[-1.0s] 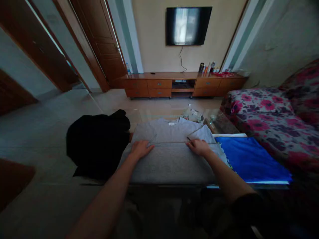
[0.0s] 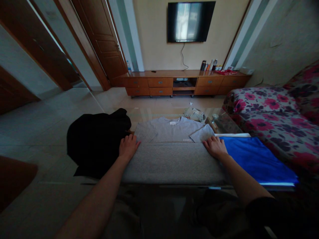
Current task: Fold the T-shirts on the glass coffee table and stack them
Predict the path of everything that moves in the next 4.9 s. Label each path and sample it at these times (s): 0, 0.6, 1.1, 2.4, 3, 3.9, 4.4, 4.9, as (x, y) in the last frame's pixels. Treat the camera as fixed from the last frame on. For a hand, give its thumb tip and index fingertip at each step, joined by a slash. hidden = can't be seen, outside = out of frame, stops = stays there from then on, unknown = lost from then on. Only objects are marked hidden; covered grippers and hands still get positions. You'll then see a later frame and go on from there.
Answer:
gray T-shirt: (172, 150) (172, 150) (172, 149) (172, 149) (172, 149) (173, 173) (173, 179) (172, 155)
left hand: (140, 141)/(136, 140) (165, 157)/(166, 146) (169, 163)/(172, 151) (143, 155)/(139, 147) (130, 147)/(130, 147) unknown
right hand: (204, 142)/(208, 143) (180, 156)/(178, 145) (170, 162)/(168, 150) (209, 152)/(214, 144) unknown

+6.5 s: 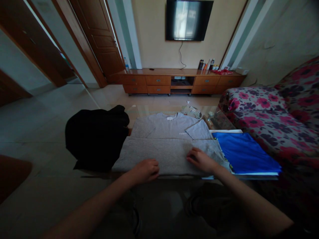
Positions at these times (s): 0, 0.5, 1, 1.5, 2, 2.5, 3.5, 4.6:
left hand: (158, 176)/(155, 176) (162, 176)/(161, 176) (165, 170)/(164, 171) (165, 170)/(164, 170) (163, 168)/(164, 169) (166, 171)/(166, 172) (168, 171)/(168, 173) (176, 167)/(176, 168)
right hand: (189, 160)/(189, 161) (179, 175)/(177, 172) (176, 169)/(176, 167) (177, 170)/(178, 168) (178, 168)/(178, 167) (177, 171)/(177, 171) (181, 168)/(179, 169) (192, 165)/(189, 164)

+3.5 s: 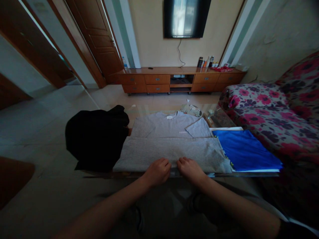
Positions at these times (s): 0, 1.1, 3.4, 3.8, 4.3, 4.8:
gray T-shirt: (170, 143) (171, 143) (173, 154) (174, 174) (174, 173) (172, 150)
left hand: (169, 170)/(169, 171) (176, 166)/(176, 167) (76, 176)/(81, 166) (90, 235)/(92, 202) (85, 204)/(88, 203) (126, 142)/(127, 142)
right hand: (182, 167)/(180, 167) (193, 163)/(189, 162) unknown

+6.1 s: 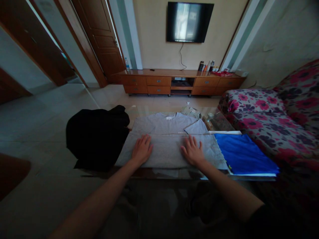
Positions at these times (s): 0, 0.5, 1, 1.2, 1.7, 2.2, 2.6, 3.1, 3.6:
left hand: (152, 146)/(151, 138) (165, 160)/(166, 147) (162, 163)/(161, 147) (152, 161)/(150, 146) (141, 159)/(136, 146) (140, 151)/(139, 141) (140, 146)/(139, 137) (141, 147)/(140, 139) (140, 148)/(135, 139)
right hand: (183, 147)/(186, 139) (169, 159)/(171, 146) (172, 162)/(174, 148) (186, 160)/(188, 147) (203, 156)/(204, 145) (201, 151)/(204, 141) (201, 146)/(202, 137) (199, 148)/(201, 140) (200, 150)/(206, 141)

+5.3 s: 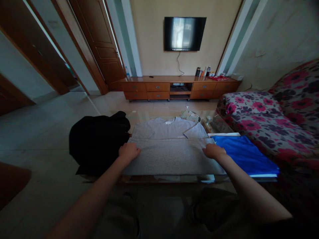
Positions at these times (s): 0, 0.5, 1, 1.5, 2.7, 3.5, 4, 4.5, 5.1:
gray T-shirt: (170, 147) (168, 147) (169, 147) (168, 147) (169, 155) stops
left hand: (139, 148)/(135, 150) (142, 132)/(140, 128) (141, 126)/(140, 122) (141, 122)/(140, 120) (149, 166)/(155, 161) (155, 172)/(158, 171) (147, 169)/(154, 168) (148, 170)/(154, 169) (151, 171)/(155, 169)
right hand: (204, 149)/(207, 149) (195, 128)/(198, 125) (196, 125)/(199, 121) (194, 122)/(195, 121) (190, 160)/(185, 148) (201, 165)/(195, 165) (214, 152)/(220, 155) (215, 152)/(221, 155) (196, 170)/(187, 167)

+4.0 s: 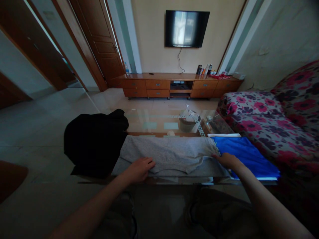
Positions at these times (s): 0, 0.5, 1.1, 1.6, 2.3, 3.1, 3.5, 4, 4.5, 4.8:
left hand: (144, 171)/(152, 169) (146, 172)/(152, 171) (148, 173)/(153, 171) (147, 175)/(153, 173) (128, 164)/(131, 160) (148, 146)/(147, 138) (145, 140)/(143, 138) (147, 137)/(146, 133) (156, 142)/(155, 135) (163, 148)/(162, 139)
right hand: (214, 154)/(220, 157) (215, 154)/(221, 157) (195, 173)/(187, 169) (194, 178)/(190, 171) (194, 178)/(190, 171) (182, 148)/(185, 139) (189, 139)/(189, 138) (188, 136)/(190, 134) (173, 144)/(175, 137) (166, 151)/(167, 141)

